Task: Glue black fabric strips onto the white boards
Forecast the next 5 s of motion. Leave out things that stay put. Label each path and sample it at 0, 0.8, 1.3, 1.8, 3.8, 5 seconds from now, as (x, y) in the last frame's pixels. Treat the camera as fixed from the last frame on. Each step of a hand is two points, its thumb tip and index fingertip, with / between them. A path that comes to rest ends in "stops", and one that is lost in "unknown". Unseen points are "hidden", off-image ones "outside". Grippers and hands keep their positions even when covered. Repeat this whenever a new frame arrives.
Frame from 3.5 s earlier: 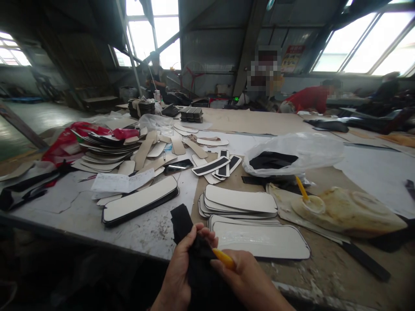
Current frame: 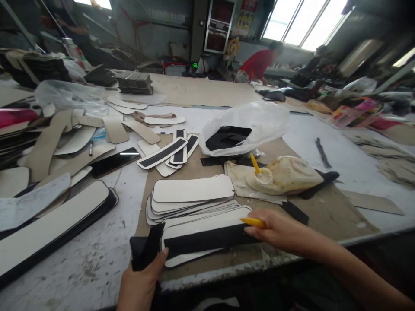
yellow-handled glue brush: (256, 223) (247, 218) (247, 219) (246, 217) (292, 238) (298, 252)
bundle of black fabric strips: (145, 249) (150, 248) (141, 242) (152, 229) (125, 245) hidden
black fabric strip: (207, 239) (201, 236) (201, 233) (198, 232) (213, 229) (202, 256)
white rounded board: (207, 237) (207, 237) (207, 237) (207, 237) (215, 233) (203, 261)
left hand: (167, 246)/(160, 256) (170, 242)/(158, 272) (170, 238)/(155, 245) (174, 230)/(161, 238) (155, 241)/(151, 237) unknown
right hand: (247, 228)/(252, 235) (243, 220)/(244, 223) (244, 220)/(245, 224) (246, 220)/(245, 223) (263, 224)/(264, 235) (270, 242)/(258, 241)

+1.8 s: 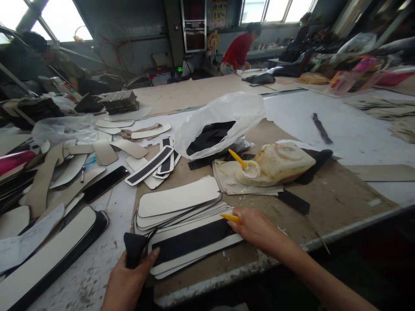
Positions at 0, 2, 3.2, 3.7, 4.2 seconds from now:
yellow-handled glue brush: (234, 219) (265, 240) (266, 257) (248, 228) (235, 196)
bundle of black fabric strips: (135, 248) (107, 269) hidden hidden (79, 232)
black fabric strip: (192, 240) (203, 234) (190, 265) (186, 243) (153, 185)
white rounded board: (194, 241) (199, 241) (188, 271) (185, 246) (153, 186)
left hand: (157, 245)/(147, 255) (134, 261)/(136, 256) unknown
right hand: (233, 222)/(234, 224) (235, 228)/(242, 239) (237, 249)/(231, 248) (221, 224)/(234, 236) (211, 191)/(215, 201)

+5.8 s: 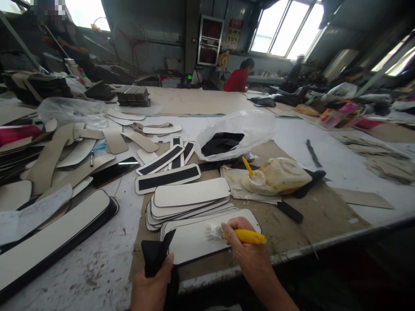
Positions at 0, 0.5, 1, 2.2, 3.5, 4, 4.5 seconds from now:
yellow-handled glue brush: (239, 235) (277, 234) (261, 260) outside (237, 249) (282, 289) (269, 249)
bundle of black fabric strips: (156, 253) (147, 258) (136, 263) (138, 276) hidden (139, 258) outside
black fabric strip: hidden hidden hidden hidden (201, 250) (224, 299) (235, 277)
right hand: (225, 225)/(228, 238) (267, 224)/(267, 233) (239, 248)/(234, 256) outside (217, 226)/(227, 240) (241, 298)/outside (239, 253)/(251, 265)

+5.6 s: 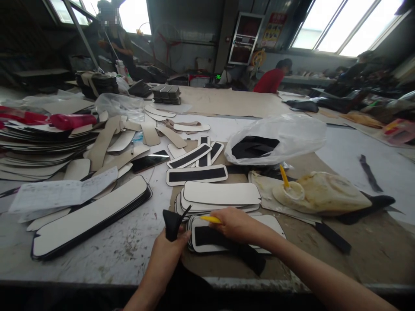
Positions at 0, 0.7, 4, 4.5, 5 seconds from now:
yellow-handled glue brush: (214, 220) (242, 236) (324, 248) (335, 256) (316, 249)
bundle of black fabric strips: (173, 225) (183, 221) (161, 241) (154, 243) (152, 238)
black fabric strip: (230, 243) (224, 239) (240, 248) (236, 257) (229, 248)
white rounded board: (238, 235) (238, 235) (242, 248) (238, 259) (230, 249)
left hand: (191, 230)/(183, 230) (199, 228)/(192, 224) (186, 244)/(182, 227) (184, 251)/(186, 240) unknown
right hand: (212, 225)/(214, 228) (244, 242)/(244, 242) (290, 234)/(288, 233) (307, 242)/(299, 243) (291, 238)/(290, 250)

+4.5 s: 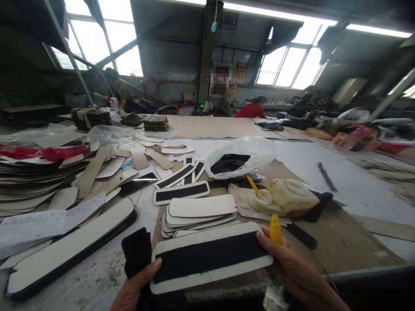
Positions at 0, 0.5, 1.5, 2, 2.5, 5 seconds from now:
yellow-handled glue brush: (276, 239) (267, 238) (254, 232) (254, 230) (239, 207) (229, 259)
bundle of black fabric strips: (137, 255) (136, 251) (134, 243) (135, 242) (137, 214) hidden
black fabric strip: (209, 256) (204, 253) (203, 247) (201, 248) (191, 216) (178, 191)
white rounded board: (210, 257) (206, 253) (203, 245) (201, 247) (192, 216) (178, 191)
right hand: (256, 232)/(256, 236) (248, 232)/(253, 244) (234, 231)/(232, 233) (234, 227)/(243, 242) (226, 190)/(231, 205) (218, 246)/(217, 254)

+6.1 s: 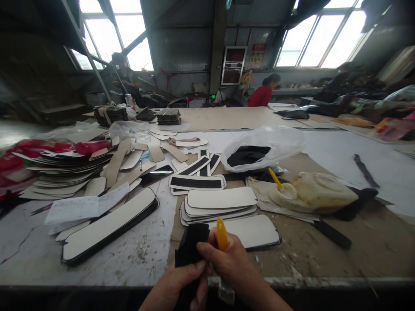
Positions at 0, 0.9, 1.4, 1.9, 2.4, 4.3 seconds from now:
yellow-handled glue brush: (222, 244) (283, 257) (219, 230) (202, 230) (273, 220) (279, 211)
bundle of black fabric strips: (192, 251) (181, 240) (176, 236) (184, 229) (184, 228) hidden
black fabric strip: hidden (262, 265) (221, 240) (216, 244) (233, 236) hidden
right hand: (198, 242)/(208, 251) (267, 229)/(266, 237) (217, 236)/(224, 240) (202, 236)/(207, 237) (267, 226)/(271, 232) (272, 211)/(273, 216)

